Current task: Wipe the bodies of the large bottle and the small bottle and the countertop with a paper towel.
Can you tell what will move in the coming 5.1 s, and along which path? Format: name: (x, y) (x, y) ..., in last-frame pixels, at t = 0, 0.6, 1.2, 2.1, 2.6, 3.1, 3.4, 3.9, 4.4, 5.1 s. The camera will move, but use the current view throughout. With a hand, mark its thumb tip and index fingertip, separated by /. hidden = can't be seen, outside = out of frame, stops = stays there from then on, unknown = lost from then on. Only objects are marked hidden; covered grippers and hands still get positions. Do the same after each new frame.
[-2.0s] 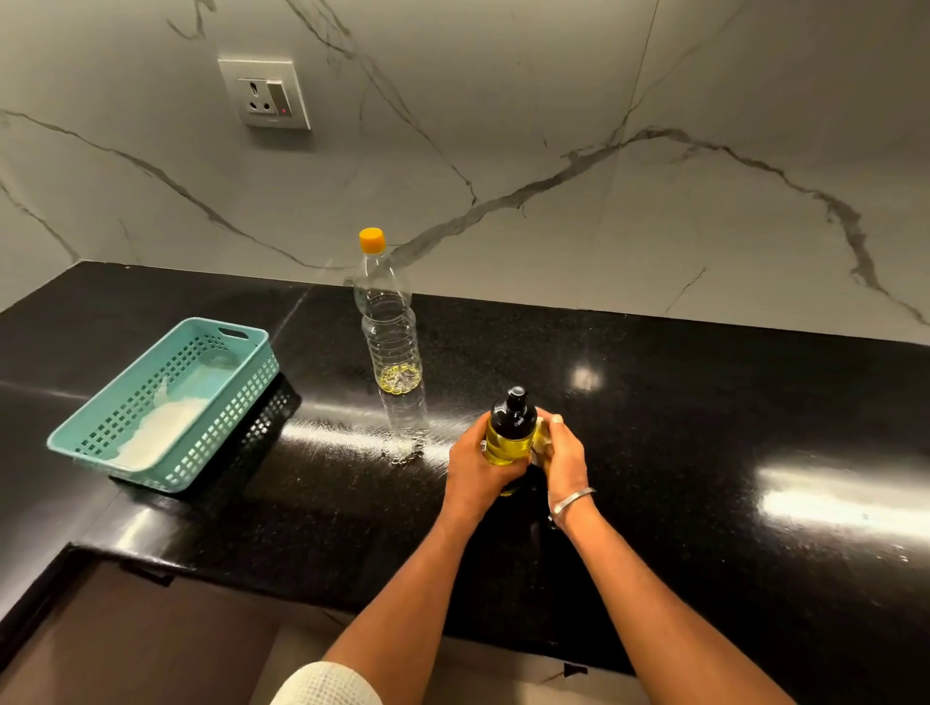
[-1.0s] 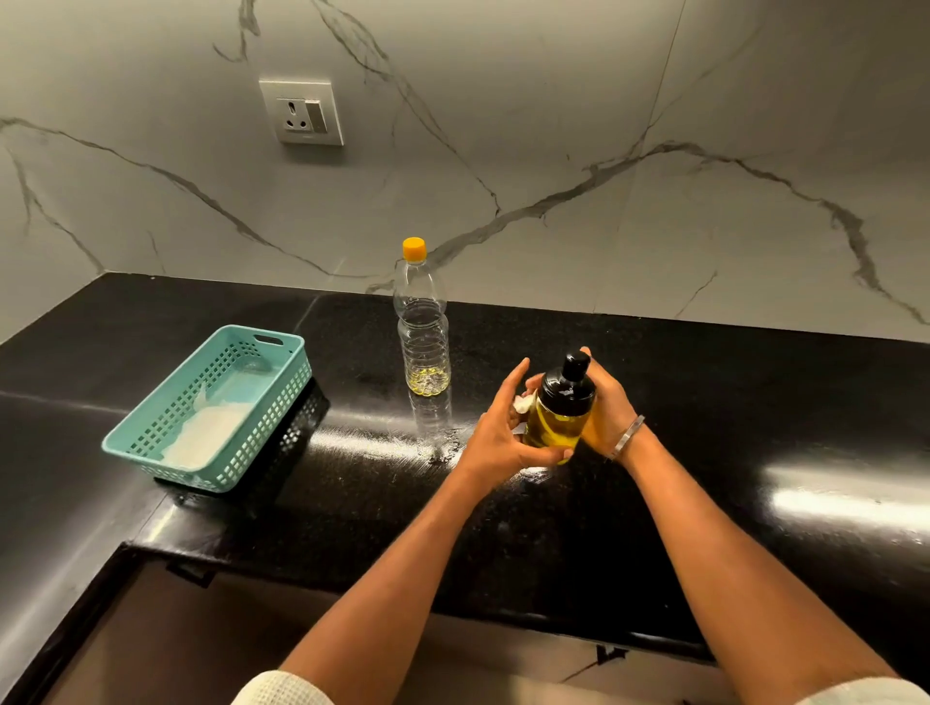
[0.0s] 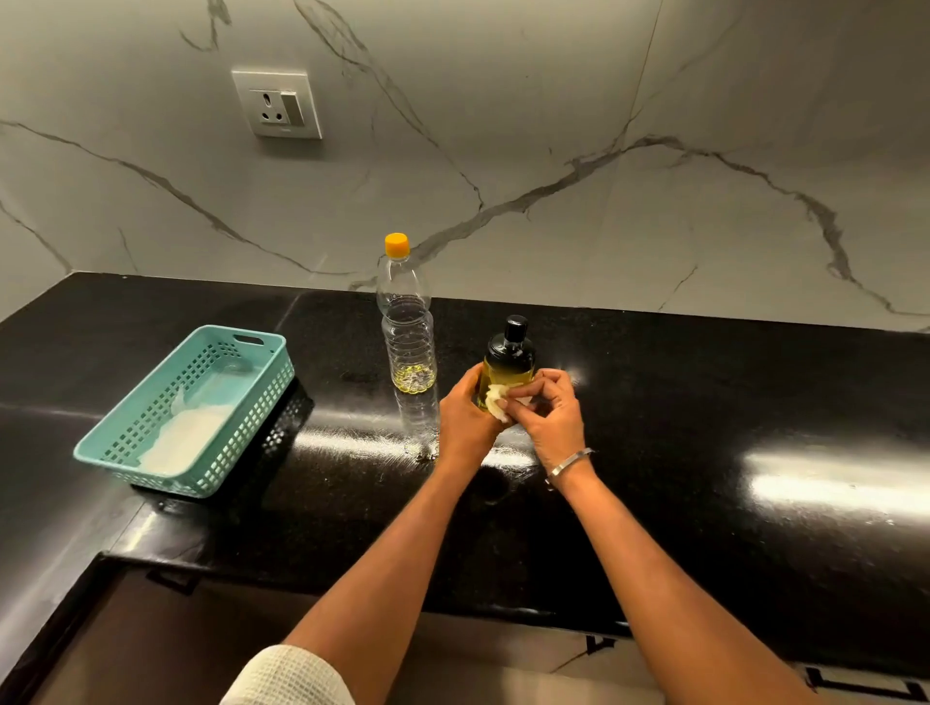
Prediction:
small oil bottle with black cap: (507, 368) (513, 369) (528, 378) (548, 379) (555, 385) (524, 372) (509, 366) (510, 369) (504, 364) (525, 377)
crumpled white paper towel: (501, 401) (506, 393) (558, 387) (511, 401) (516, 407) (533, 429) (531, 412) (547, 408) (541, 401) (556, 400)
left hand: (526, 407)/(506, 373) (533, 403)/(517, 371) (545, 420)/(526, 374) (563, 426)/(546, 377) (558, 432)/(549, 383) (541, 409)/(526, 365) (529, 403)/(510, 359) (530, 409)/(511, 370) (523, 406)/(502, 368) (542, 416)/(529, 375)
right hand: (500, 403)/(513, 394) (504, 392)/(550, 360) (546, 389)/(554, 373) (559, 385)/(512, 386) (534, 385)/(483, 383) (526, 416)/(494, 419) (517, 420)/(499, 413) (524, 411)/(518, 396) (537, 408)/(530, 400) (528, 402)/(518, 392)

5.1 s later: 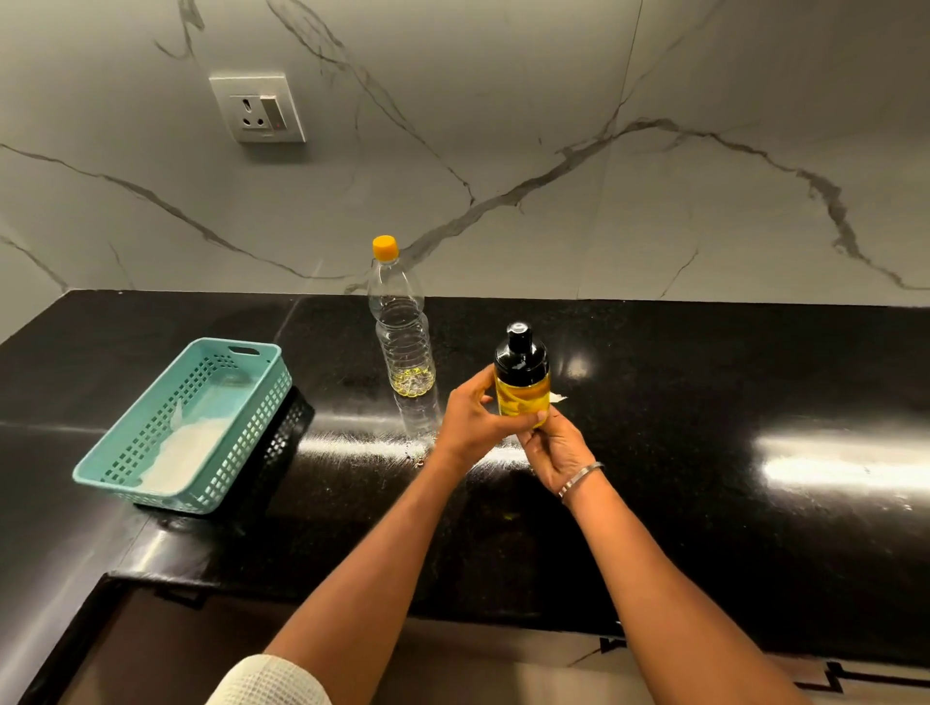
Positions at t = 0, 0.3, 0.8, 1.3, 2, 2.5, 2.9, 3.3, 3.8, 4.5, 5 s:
small oil bottle with black cap: (522, 378) (523, 368) (513, 357) (511, 353) (511, 365) stops
crumpled white paper towel: (555, 398) (512, 427) (562, 399) (553, 398) (559, 413) (558, 415) (521, 424) (503, 430) (478, 439) (363, 435) (439, 437)
left hand: (541, 417)/(526, 376) (541, 406)/(525, 364) (535, 386)/(512, 354) (534, 376)/(517, 351) (532, 382)/(516, 354) (532, 386)/(508, 353) (474, 408)/(467, 380) (349, 454)/(353, 431) (339, 460)/(345, 434) (295, 471)/(299, 442) (339, 460)/(343, 433)
right hand: (527, 402)/(517, 392) (517, 411)/(510, 404) (562, 408)/(556, 387) (566, 392)/(550, 390) (560, 416)/(558, 396) (565, 419)/(557, 405) (528, 418)/(521, 417) (448, 447)/(436, 428) (492, 445)/(486, 437) (372, 431)/(365, 433) (451, 451)/(442, 451)

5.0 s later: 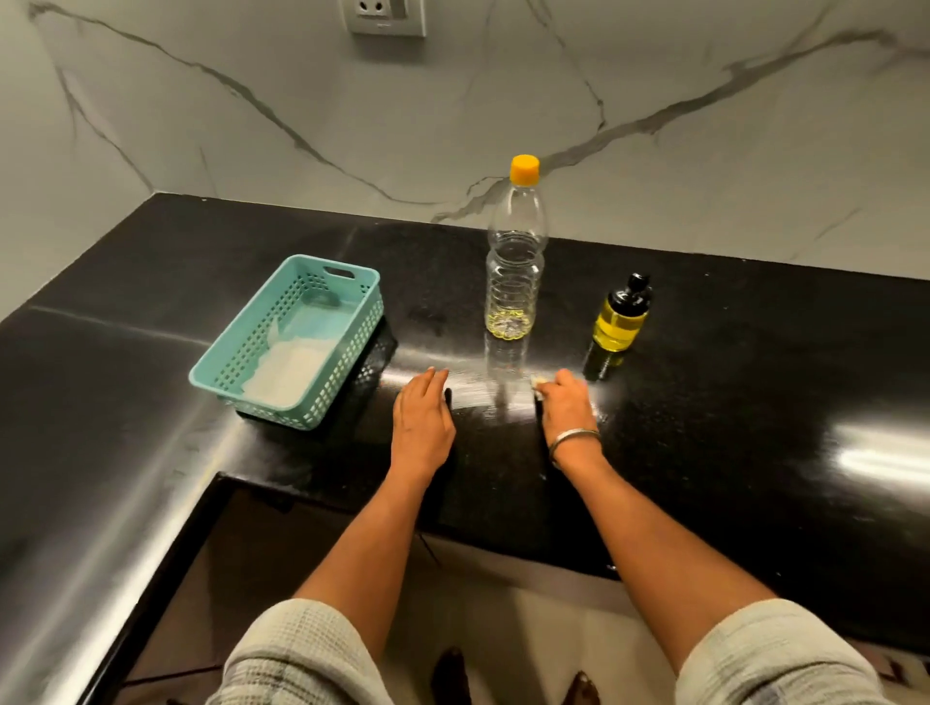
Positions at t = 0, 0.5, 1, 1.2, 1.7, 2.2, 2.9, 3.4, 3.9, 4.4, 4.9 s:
crumpled white paper towel: (538, 385) (542, 405) (587, 415) (652, 409) (475, 386) (415, 428) (433, 436) (562, 450) (716, 480) outside outside
left hand: (438, 396)/(442, 369) (433, 403)/(436, 375) (453, 404)/(452, 377) (468, 407)/(469, 380) (396, 416)/(394, 386) (371, 423)/(370, 387) (379, 439)/(380, 399) (501, 450)/(506, 408) (634, 469)/(644, 429) (874, 609)/(894, 564) outside
right hand: (550, 400)/(538, 399) (561, 414)/(545, 401) (599, 436)/(587, 422) (661, 425)/(657, 424) (488, 412)/(477, 391) (429, 444)/(422, 442) (449, 450)/(439, 443) (580, 452)/(568, 440) (729, 489)/(718, 469) outside outside

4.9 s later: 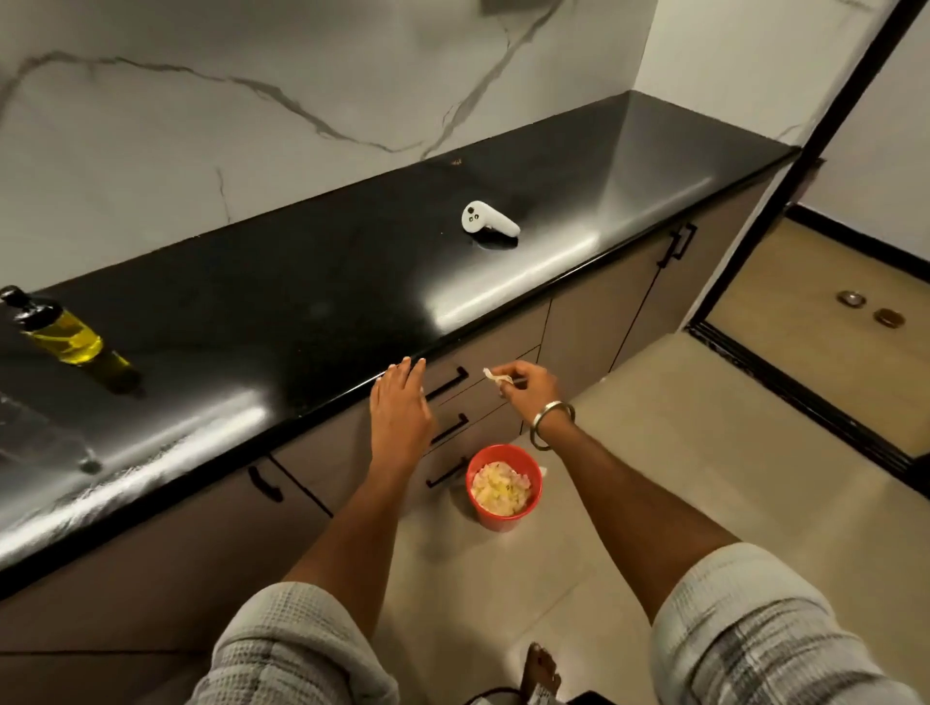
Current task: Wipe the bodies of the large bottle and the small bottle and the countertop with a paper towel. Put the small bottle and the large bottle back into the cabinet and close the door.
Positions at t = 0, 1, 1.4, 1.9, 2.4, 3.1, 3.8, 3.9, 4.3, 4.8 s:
small oil bottle with black cap: (57, 329) (57, 329) (57, 329) (57, 329) (57, 329) (57, 329) (55, 327) (61, 329) (71, 332) (43, 313)
left hand: (417, 387)/(416, 356) (400, 447)/(395, 418) (393, 453)/(386, 425) (251, 474)/(242, 439) outside outside outside (2, 354)/(9, 351) (21, 354)/(35, 351) (18, 334)/(43, 331)
right hand: (501, 385)/(494, 375) (545, 457)/(534, 446) (507, 427)/(493, 418) (350, 398)/(331, 392) (69, 433)/(43, 423) (35, 350)/(19, 348) (52, 349)/(72, 312) (46, 350)/(73, 307) (30, 353)/(65, 318) outside/(31, 303)

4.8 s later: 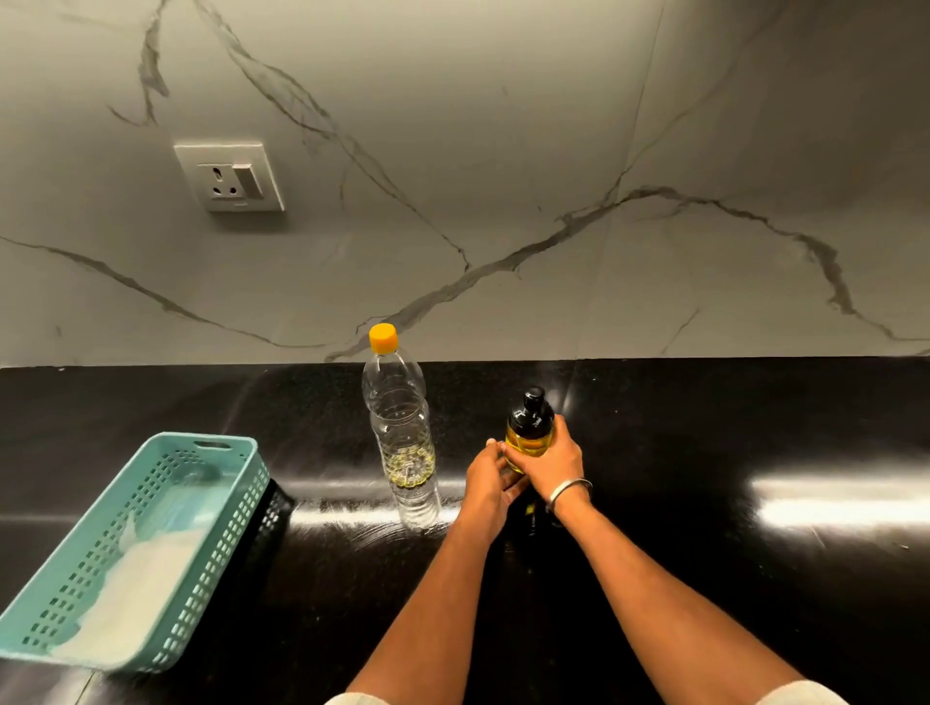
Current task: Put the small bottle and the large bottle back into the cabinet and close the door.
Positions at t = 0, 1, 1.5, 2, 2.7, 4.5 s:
small oil bottle with black cap: (529, 433) (630, 275) (767, 28) outside outside outside
left hand: (498, 443)/(521, 451) (580, 313)/(630, 328) (684, 119)/(764, 131) outside outside outside
right hand: (500, 447)/(530, 424) (582, 305)/(642, 272) (691, 62)/(780, 35) outside outside outside

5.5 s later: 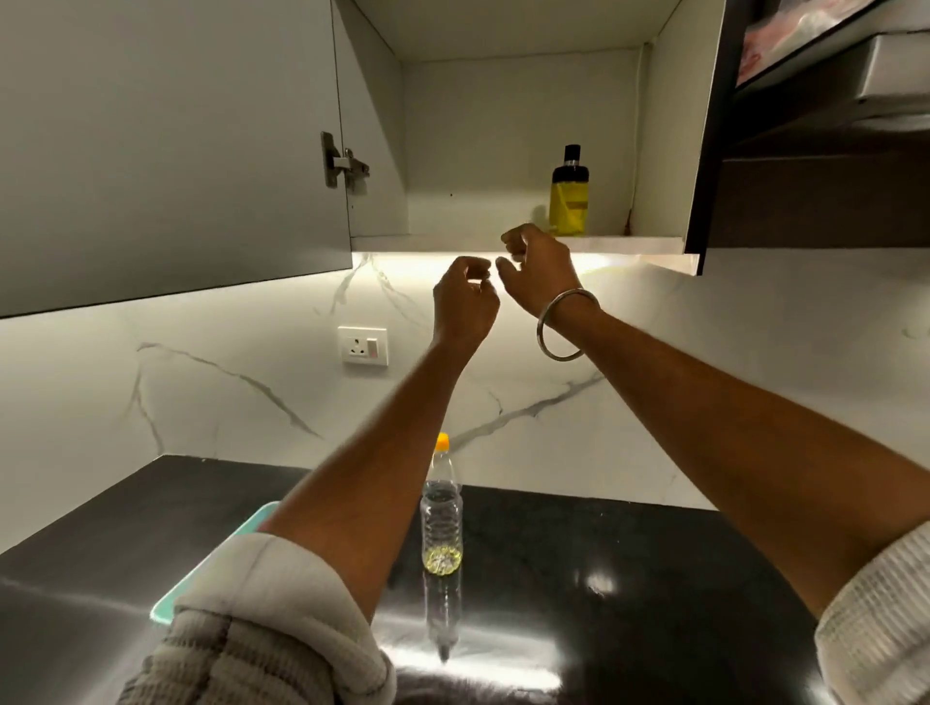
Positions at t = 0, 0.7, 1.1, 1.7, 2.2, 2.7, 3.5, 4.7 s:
large clear bottle with orange cap: (442, 509) (442, 509) (442, 509) (444, 508) (453, 492) (476, 442) (513, 219) (489, 127)
left hand: (480, 286)/(485, 270) (432, 475)/(431, 476) (417, 534)/(427, 542) (415, 544)/(425, 556) (422, 534)/(437, 547) (438, 494)/(460, 502) (464, 316)/(489, 320) (458, 160)/(465, 173)
right hand: (501, 259)/(507, 241) (450, 442)/(459, 427) (443, 509)/(465, 488) (419, 535)/(452, 503) (421, 519)/(454, 485) (446, 485)/(485, 446) (482, 263)/(534, 239) (457, 152)/(506, 142)

